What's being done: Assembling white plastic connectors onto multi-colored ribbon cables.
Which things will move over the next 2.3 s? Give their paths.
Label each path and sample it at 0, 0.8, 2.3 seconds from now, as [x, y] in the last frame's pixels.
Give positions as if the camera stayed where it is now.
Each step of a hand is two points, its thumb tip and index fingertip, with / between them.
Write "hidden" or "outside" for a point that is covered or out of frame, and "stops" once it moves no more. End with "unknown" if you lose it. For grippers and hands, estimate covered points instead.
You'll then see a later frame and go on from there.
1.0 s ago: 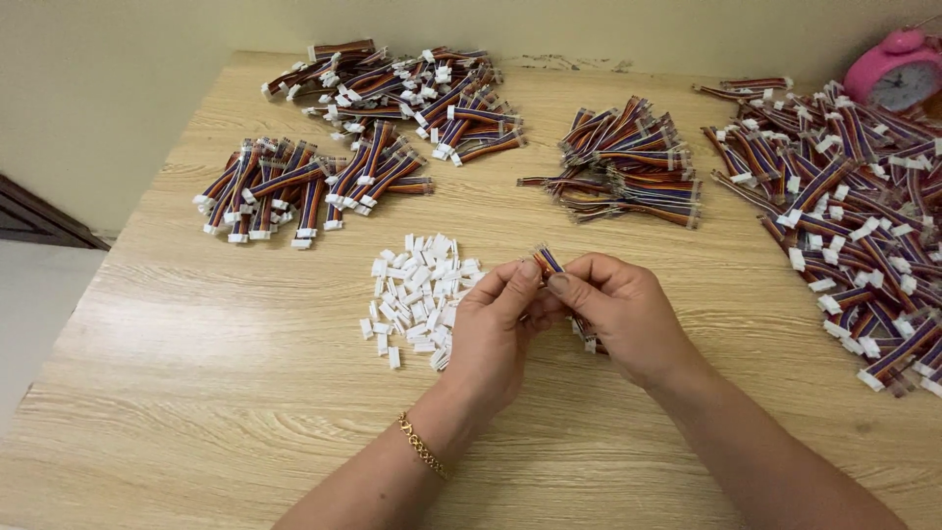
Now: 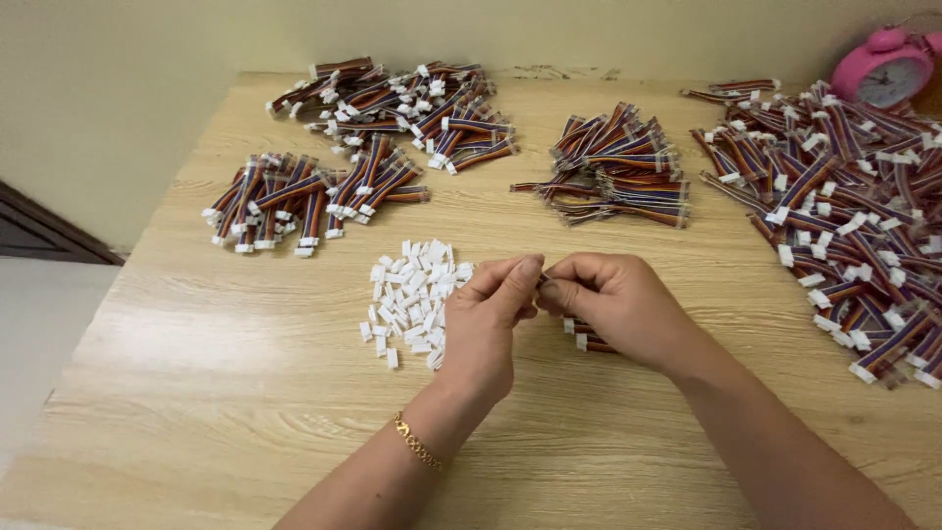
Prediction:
multi-colored ribbon cable: [548, 284] [510, 260] [555, 286]
left hand: [536, 266]/[537, 258] [497, 246]/[501, 244] [511, 279]/[510, 256]
right hand: [544, 285]/[538, 297] [508, 263]/[495, 272] [569, 287]/[567, 305]

